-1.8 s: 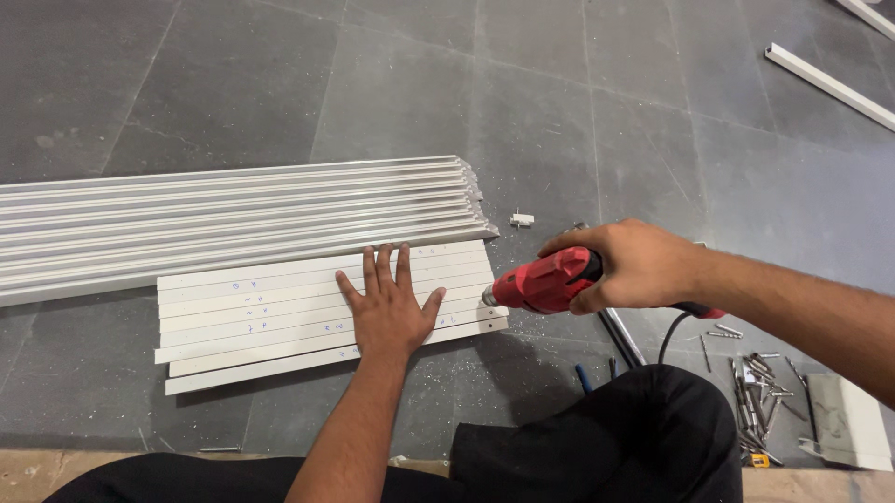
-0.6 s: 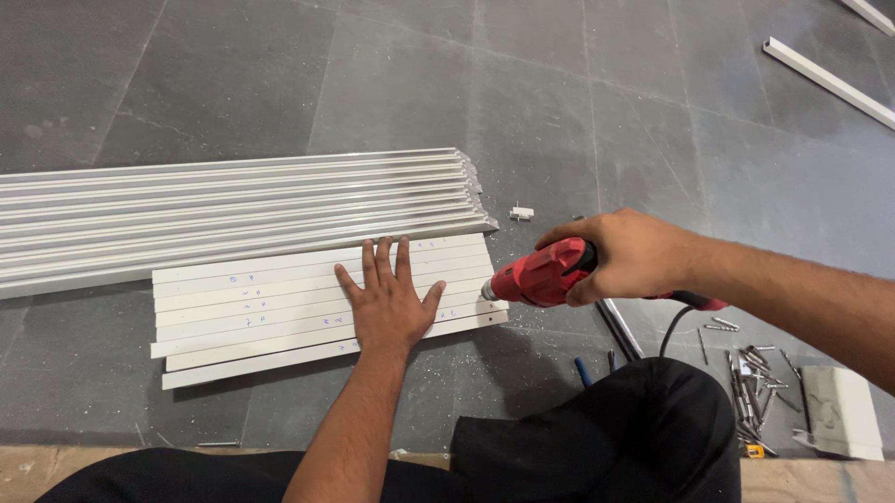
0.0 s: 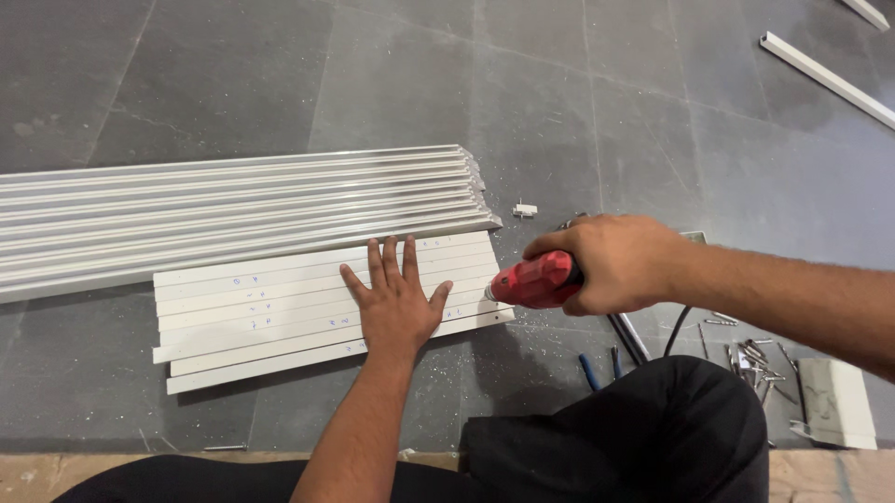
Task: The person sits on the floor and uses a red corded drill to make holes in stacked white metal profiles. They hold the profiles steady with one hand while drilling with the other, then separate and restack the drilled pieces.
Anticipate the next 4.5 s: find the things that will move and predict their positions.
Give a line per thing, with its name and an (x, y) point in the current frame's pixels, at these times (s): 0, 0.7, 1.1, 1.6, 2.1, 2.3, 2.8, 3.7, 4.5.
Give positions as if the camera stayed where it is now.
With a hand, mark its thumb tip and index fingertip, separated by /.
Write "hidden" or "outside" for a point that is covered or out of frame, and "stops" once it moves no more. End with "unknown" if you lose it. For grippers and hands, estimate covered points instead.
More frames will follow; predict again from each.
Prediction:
red corded drill: (548, 279) (541, 283) (570, 264) (570, 265) (564, 263) (563, 261) (564, 259) (544, 263) (538, 265)
right hand: (577, 314)/(530, 259) (569, 314)/(519, 267) (594, 299)/(555, 234) (590, 300)/(554, 238) (586, 295)/(549, 235) (585, 293)/(546, 233) (587, 294)/(549, 235) (565, 300)/(540, 243) (571, 297)/(529, 256)

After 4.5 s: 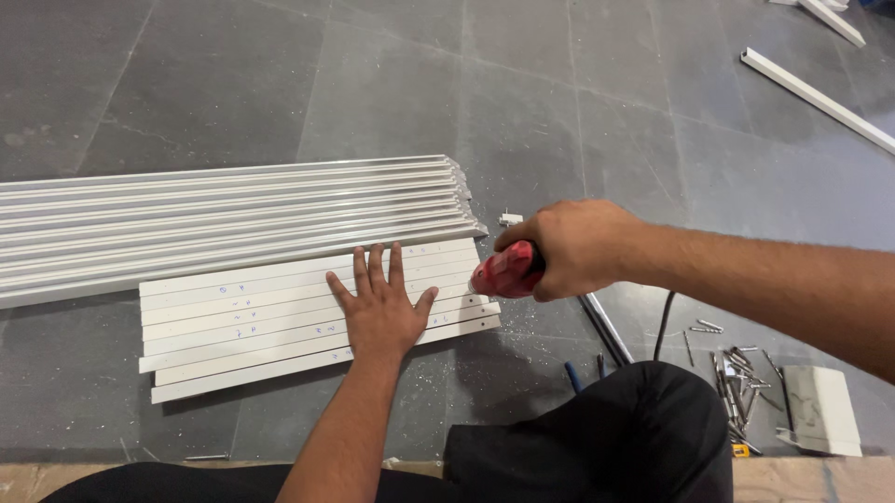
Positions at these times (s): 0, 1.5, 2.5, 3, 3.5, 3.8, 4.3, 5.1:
red corded drill: (517, 270) (539, 253) (533, 250) (510, 255) (504, 248) (504, 257) (504, 256) (532, 244)
right hand: (549, 301)/(510, 262) (557, 286)/(529, 225) (548, 281)/(525, 230) (532, 287)/(504, 245) (535, 279)/(502, 235) (538, 290)/(501, 245) (541, 288)/(504, 247) (550, 276)/(528, 218)

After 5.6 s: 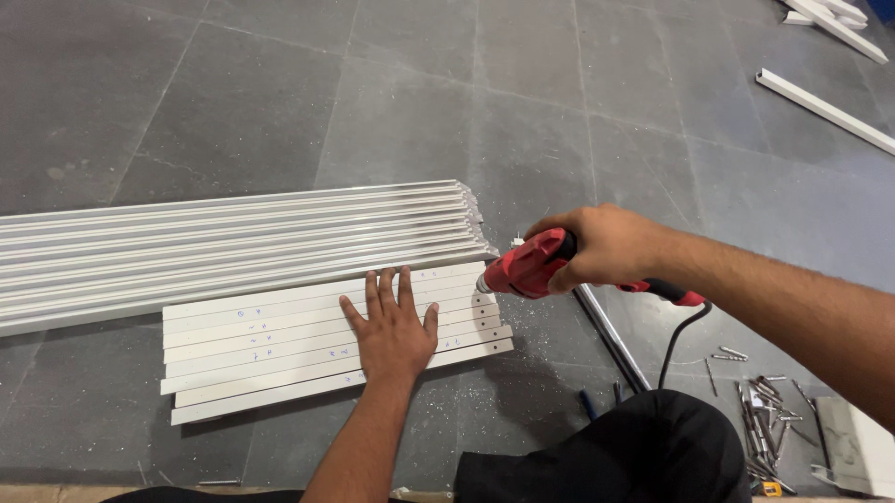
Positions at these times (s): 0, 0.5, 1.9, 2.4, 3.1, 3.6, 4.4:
red corded drill: (540, 264) (534, 256) (519, 262) (512, 262) (511, 261) (504, 268) (517, 276)
right hand: (554, 294)/(533, 240) (550, 282)/(527, 237) (529, 286)/(519, 242) (533, 291)/(514, 248) (539, 287)/(512, 250) (531, 282)/(507, 258) (555, 310)/(518, 264)

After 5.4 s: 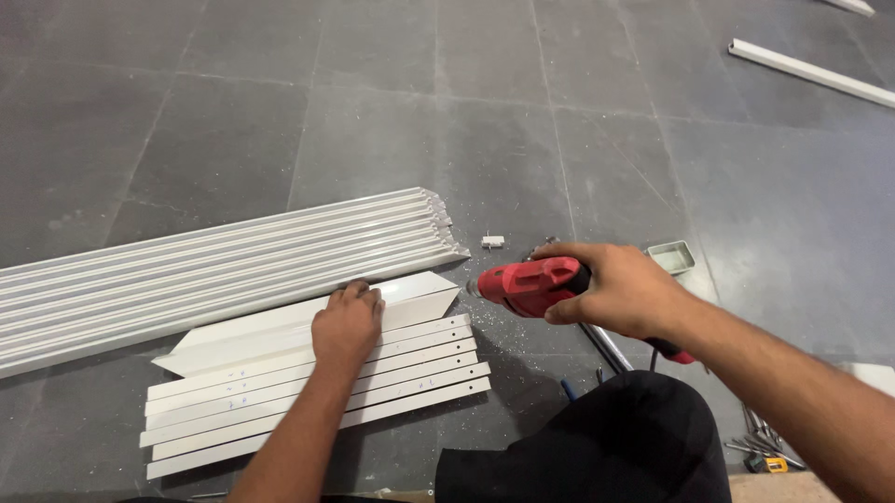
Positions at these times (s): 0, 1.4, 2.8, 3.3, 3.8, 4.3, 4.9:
red corded drill: (543, 286) (557, 252) (536, 349) (520, 348) (497, 343) (512, 342) (498, 351)
pair of short white metal profiles: (308, 326) (321, 289) (302, 365) (300, 365) (309, 368) (313, 369) (316, 367)
left hand: (383, 303)/(377, 298) (366, 282)/(368, 266) (408, 357)/(400, 352) (409, 356)/(401, 350) (421, 361)/(414, 350) (423, 349)/(415, 346) (427, 348)/(415, 341)
right hand: (547, 325)/(539, 256) (567, 252)/(557, 245) (553, 386)/(530, 319) (553, 384)/(504, 322) (531, 377)/(488, 323) (546, 376)/(496, 324) (542, 370)/(484, 333)

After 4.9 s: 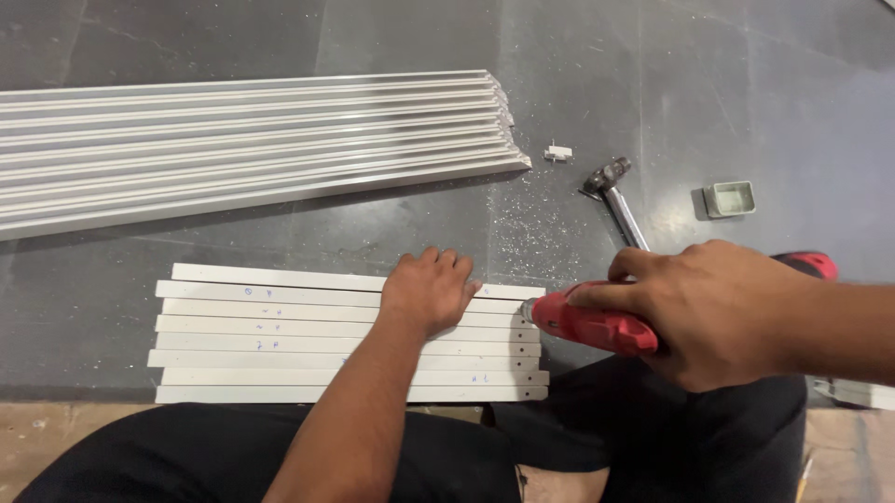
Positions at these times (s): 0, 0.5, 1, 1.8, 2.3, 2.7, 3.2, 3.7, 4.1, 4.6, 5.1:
red corded drill: (598, 320) (594, 321) (632, 310) (635, 303) (622, 291) (604, 288) (603, 294) (600, 290) (593, 302) (784, 417) (721, 462)
pair of short white metal profiles: (351, 289) (350, 288) (346, 291) (348, 291) (348, 286) (351, 282) (351, 283) (348, 283) (346, 282) (350, 281) (380, 299)
left hand: (477, 284)/(458, 272) (475, 284)/(457, 270) (471, 286)/(453, 271) (475, 292)/(448, 272) (479, 288)/(451, 271) (479, 283)/(456, 268) (475, 285)/(452, 269) (474, 282)/(448, 266) (474, 276)/(447, 262) (470, 279)/(445, 262) (445, 406)/(475, 290)
right hand: (662, 356)/(578, 293) (658, 349)/(566, 313) (678, 351)/(584, 275) (665, 352)/(605, 265) (662, 336)/(598, 262) (655, 317)/(564, 266) (666, 310)/(561, 284) (642, 293)/(557, 272) (630, 312)/(551, 284) (794, 487)/(783, 412) (754, 492)/(774, 445)

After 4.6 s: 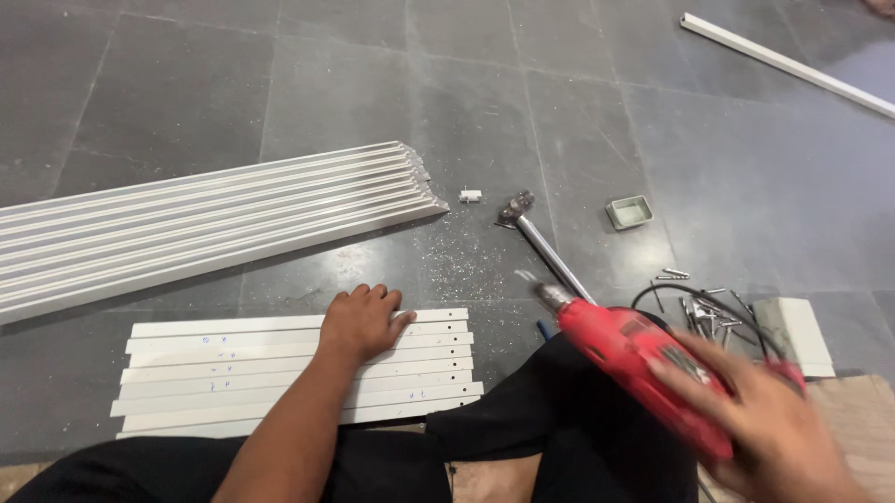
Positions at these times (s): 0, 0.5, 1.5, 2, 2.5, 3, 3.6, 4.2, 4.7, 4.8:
red corded drill: (646, 366) (663, 446) (653, 426) stops
pair of short white metal profiles: (298, 411) (319, 418) (326, 366) (327, 372) (326, 373) (337, 394) stops
pair of short white metal profiles: (295, 381) (314, 386) (308, 337) (305, 331) (305, 331) (301, 337) (317, 339) (324, 357) stops
pair of short white metal profiles: (296, 355) (315, 359) (304, 310) (305, 309) (305, 309) (305, 309) (305, 309) (305, 309) (303, 322) (305, 319)
pair of short white metal profiles: (299, 328) (314, 333) (295, 290) (294, 279) stops
left hand: (412, 316)/(392, 307) (399, 433)/(415, 324) (394, 362)/(399, 283) (376, 356)/(381, 328) (372, 369)/(377, 332) (384, 349)/(370, 305) (394, 331)/(387, 309) (384, 336)/(386, 323) (375, 321)/(366, 293) (375, 317)/(366, 289)
right hand: (695, 438)/(653, 365) (709, 475)/(714, 424) (465, 333)/(467, 299) (459, 330)/(461, 299) (451, 325)/(460, 331) (443, 323)/(449, 291) (454, 301)/(465, 295) (448, 294)/(458, 260) (441, 305)/(445, 278) (440, 296)/(447, 278)

